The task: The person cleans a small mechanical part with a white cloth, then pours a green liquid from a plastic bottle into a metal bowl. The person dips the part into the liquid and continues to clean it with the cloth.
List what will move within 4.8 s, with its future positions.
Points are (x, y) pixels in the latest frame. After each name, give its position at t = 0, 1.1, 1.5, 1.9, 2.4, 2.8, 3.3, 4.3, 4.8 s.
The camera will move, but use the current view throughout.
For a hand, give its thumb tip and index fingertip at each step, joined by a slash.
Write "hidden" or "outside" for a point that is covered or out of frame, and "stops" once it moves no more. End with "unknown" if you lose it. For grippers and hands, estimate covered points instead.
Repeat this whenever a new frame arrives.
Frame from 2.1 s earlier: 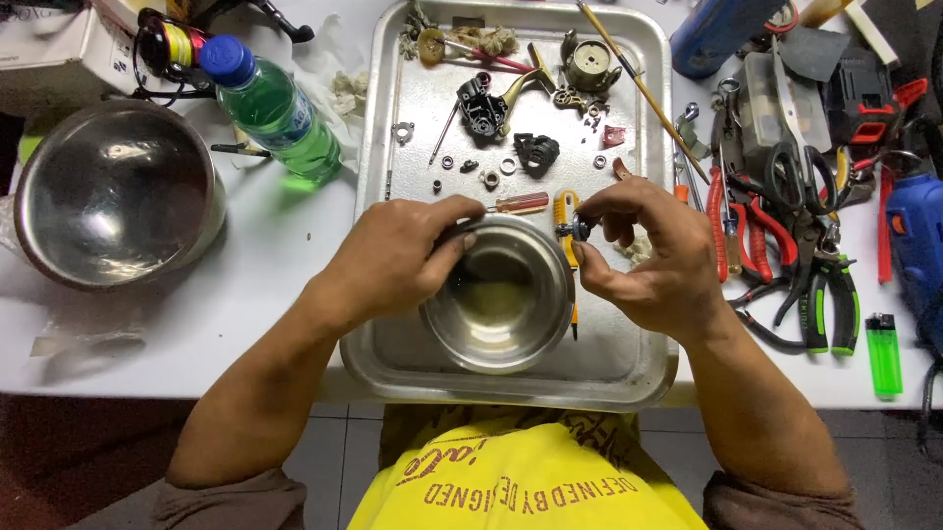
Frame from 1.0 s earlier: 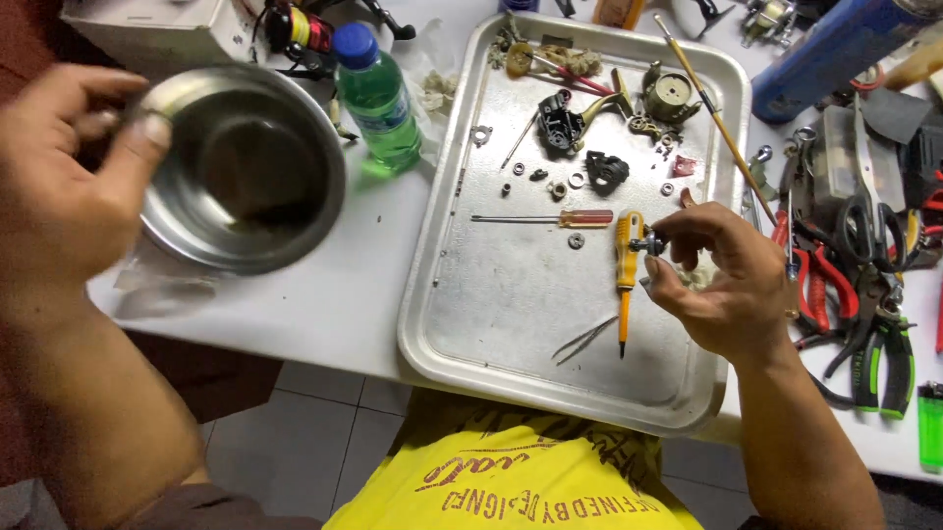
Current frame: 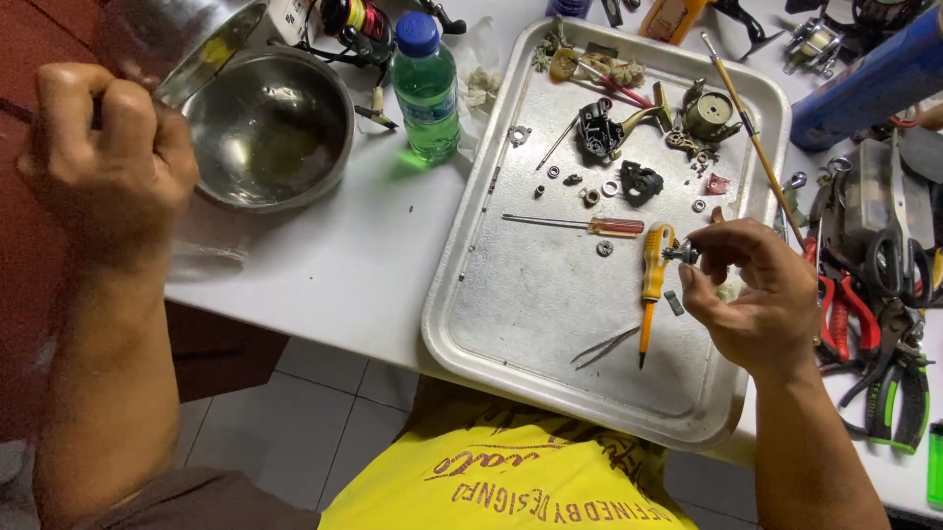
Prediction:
small steel bowl: (184, 37) (196, 51) (474, 233) (564, 293) (554, 288) (556, 288) (590, 298) stops
small metal reel part: (682, 253) (693, 252) (702, 252) (646, 267) (631, 283) (631, 283) hidden hidden hidden
crumpled white cloth: (729, 291) (729, 291) (729, 291) (726, 292) (723, 293) (721, 294) (667, 242) (677, 232) (651, 224)
left hand: (129, 99)/(130, 115) (127, 98)/(123, 127) (423, 227)/(408, 231) (522, 269)/(519, 264) (506, 264)/(522, 221) (535, 262)/(518, 212) (657, 256)/(674, 234) (648, 246)/(664, 217) (626, 244)/(696, 228)
right hand: (685, 268)/(695, 241) (692, 269)/(706, 243) (706, 266)/(714, 238) (648, 278)/(649, 251) (646, 285)/(648, 258) (719, 304)/(743, 274) (673, 262)/(696, 228) (683, 239)/(697, 221) (688, 251)/(659, 210)

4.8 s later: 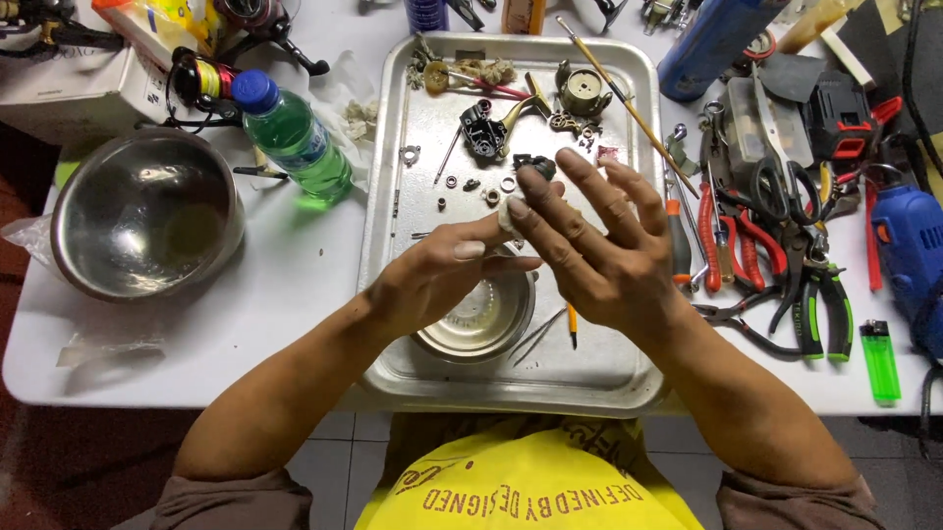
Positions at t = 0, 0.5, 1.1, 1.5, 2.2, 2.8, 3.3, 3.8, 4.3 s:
crumpled white cloth: (510, 218) (555, 173) (508, 224) (515, 219) (525, 212) (575, 175) (602, 149) (506, 223) (550, 182)
left hand: (477, 246)/(550, 212) (390, 202)/(509, 138) (371, 216)/(487, 123) (351, 220)/(486, 119) (312, 200)/(457, 108) (364, 202)/(545, 174) (540, 304)/(560, 229) (529, 298)/(551, 221) (352, 206)/(492, 142)
right hand: (547, 235)/(509, 204) (589, 202)/(575, 146) (535, 236)/(514, 201) (510, 244)/(486, 213) (549, 227)/(522, 198) (616, 197)/(596, 171) (633, 163)/(617, 136) (550, 243)/(518, 221) (582, 199)/(567, 174)

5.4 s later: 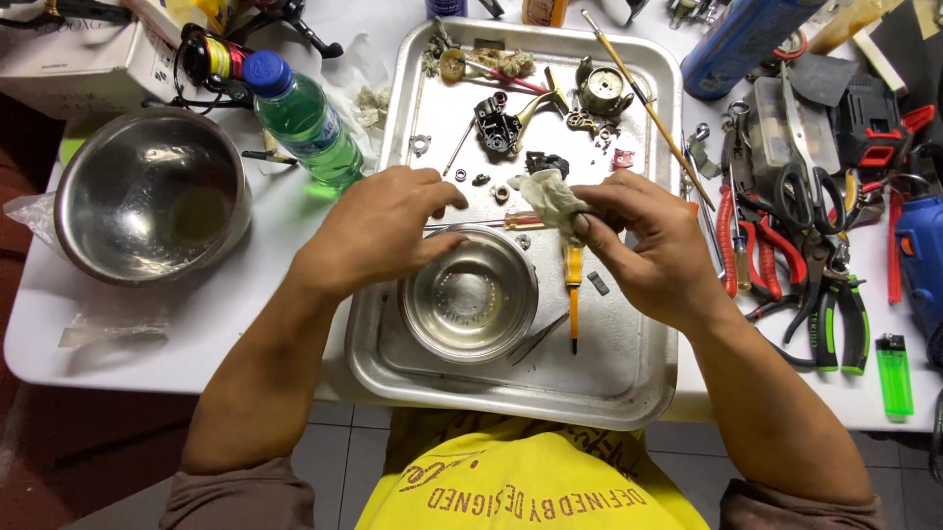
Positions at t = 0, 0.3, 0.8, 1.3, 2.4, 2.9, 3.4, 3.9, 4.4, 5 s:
small steel bowl: (469, 294) (471, 301) (474, 304) (478, 306) (489, 302) (484, 304) (484, 311) (491, 304) (488, 289) (489, 287)
crumpled white cloth: (553, 202) (546, 218) (528, 246) (489, 252) (481, 321) (491, 290) (481, 290) (465, 331) (477, 336) (466, 321)
left hand: (460, 242)/(455, 213) (455, 242)/(462, 231) (472, 243)/(477, 235) (490, 228)/(496, 233) (498, 232)/(501, 234) (493, 231)/(500, 234) (493, 233)/(497, 240) (493, 233)/(498, 238) (493, 223)/(491, 224) (486, 221)/(490, 226)
right hand: (581, 216)/(565, 191) (579, 223)/(561, 207) (556, 256)/(544, 242) (505, 274)/(498, 268) (504, 315)/(502, 309) (507, 292)/(483, 285) (510, 290)/(506, 285) (492, 346)/(488, 338) (492, 360)/(498, 352) (488, 346)/(495, 347)

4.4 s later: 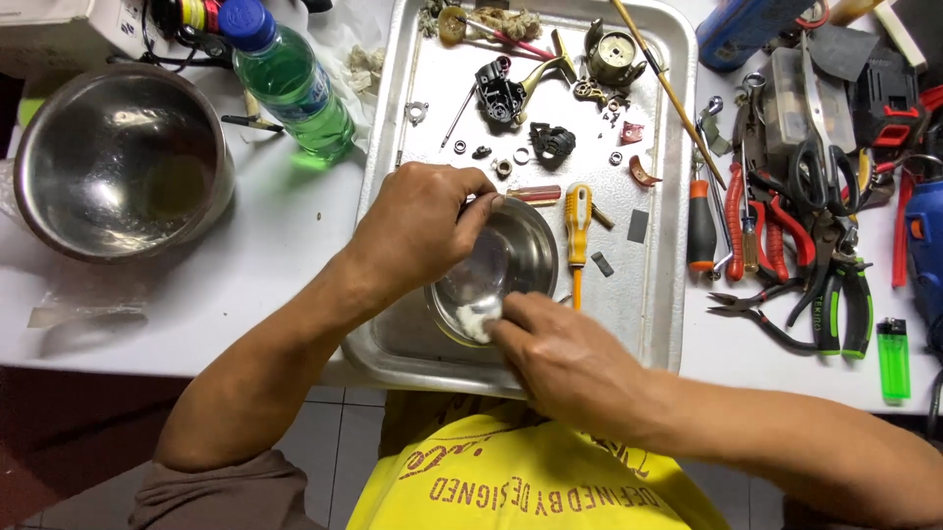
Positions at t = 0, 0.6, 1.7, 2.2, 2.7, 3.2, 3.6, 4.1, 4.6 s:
small steel bowl: (491, 271) (491, 270) (493, 287) (495, 281) (496, 284) (493, 291) (493, 276) stops
crumpled white cloth: (477, 319) (465, 305) (507, 273) (479, 288) (452, 302) hidden hidden hidden (722, 162)
left hand: (496, 201)/(493, 202) (489, 198)/(492, 204) (505, 210)/(511, 217) (501, 202)/(504, 211) (503, 203)/(504, 215) (503, 208)/(504, 219) (495, 197)/(497, 211) (490, 194)/(490, 206) (482, 209)/(464, 198)
right hand: (493, 345)/(499, 336) (489, 330)/(495, 331) (542, 274)/(546, 273) (502, 281)/(504, 276) (459, 303)/(468, 289) (496, 285)/(500, 283) (489, 306)/(472, 305) (525, 310)/(509, 318) (741, 176)/(721, 163)

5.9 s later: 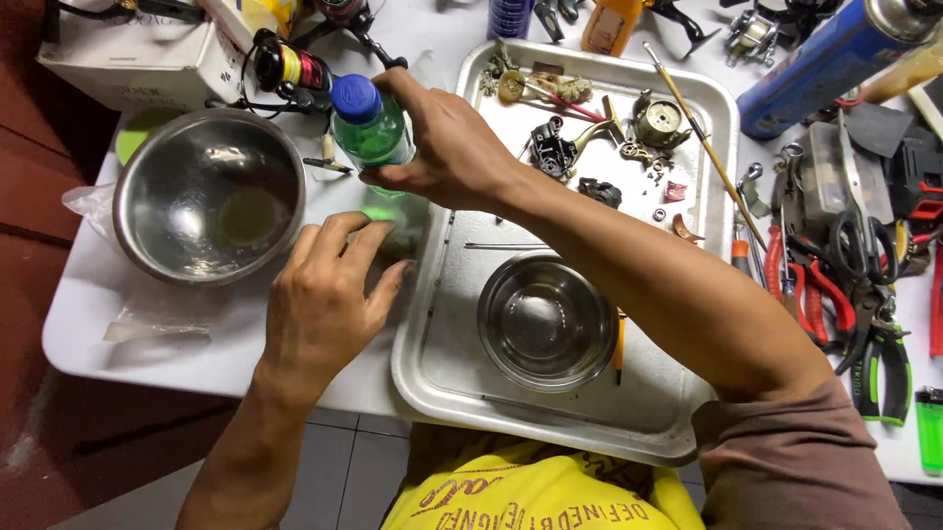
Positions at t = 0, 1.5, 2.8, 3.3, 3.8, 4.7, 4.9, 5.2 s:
plastic bottle of green liquid: (374, 138) (737, 260) (700, 263) (682, 276) (664, 277) (648, 280) stops
blue bottle cap: (355, 97) (831, 228) (740, 230) (707, 280) (638, 231) (559, 224) (561, 226) (566, 234)
left hand: (399, 263)/(387, 226) (800, 255)/(779, 208) (776, 240)/(686, 203) (684, 296)/(702, 240) (637, 238)/(593, 225) (561, 234)/(531, 223) (565, 237)/(533, 227) (566, 242)/(544, 229)
right hand: (366, 182)/(369, 97) (685, 279)/(716, 209) (649, 285)/(697, 206) (628, 306)/(658, 219) (619, 312)/(645, 228) (633, 318)/(627, 236) stops

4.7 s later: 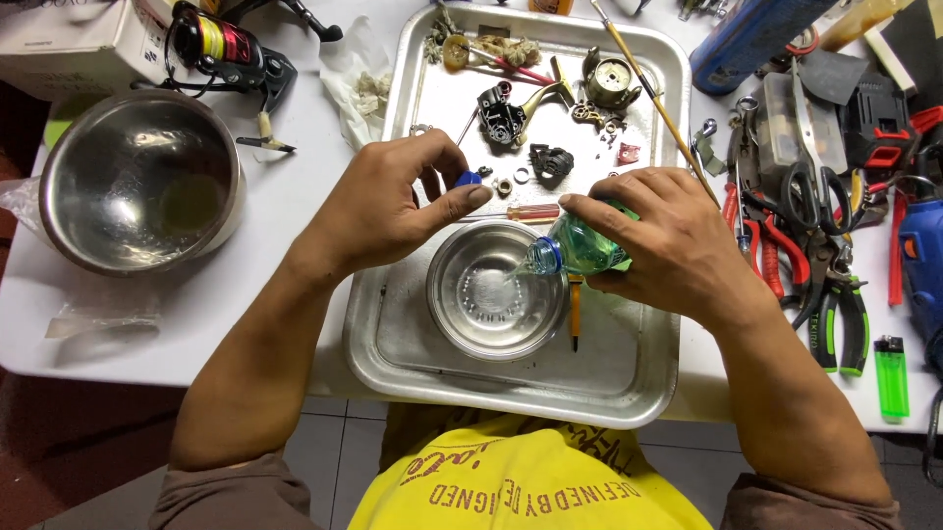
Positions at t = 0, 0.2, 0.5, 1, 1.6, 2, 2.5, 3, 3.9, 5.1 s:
plastic bottle of green liquid: (591, 243) (590, 243) (590, 243) (591, 243) (589, 244) (589, 243) (588, 243) (584, 243) (627, 217) (640, 232)
blue bottle cap: (469, 183) (472, 185) (476, 192) (487, 207) (494, 211) (496, 213) (494, 213) (506, 220) (604, 195) (609, 198)
left hand: (487, 196)/(463, 189) (490, 199)/(466, 193) (493, 205)/(475, 194) (495, 233)/(497, 195) (501, 239)/(503, 200) (501, 240)/(503, 202) (500, 239)/(504, 203) (509, 244)/(513, 207) (598, 208)/(625, 184) (618, 237)/(596, 193)
right hand: (584, 284)/(568, 199) (583, 283)/(569, 200) (585, 283)/(567, 202) (589, 285)/(569, 204) (590, 287)/(569, 206) (588, 283)/(567, 206) (583, 287)/(565, 205) (565, 279)/(564, 194) (586, 263)/(604, 161) (597, 278)/(620, 174)

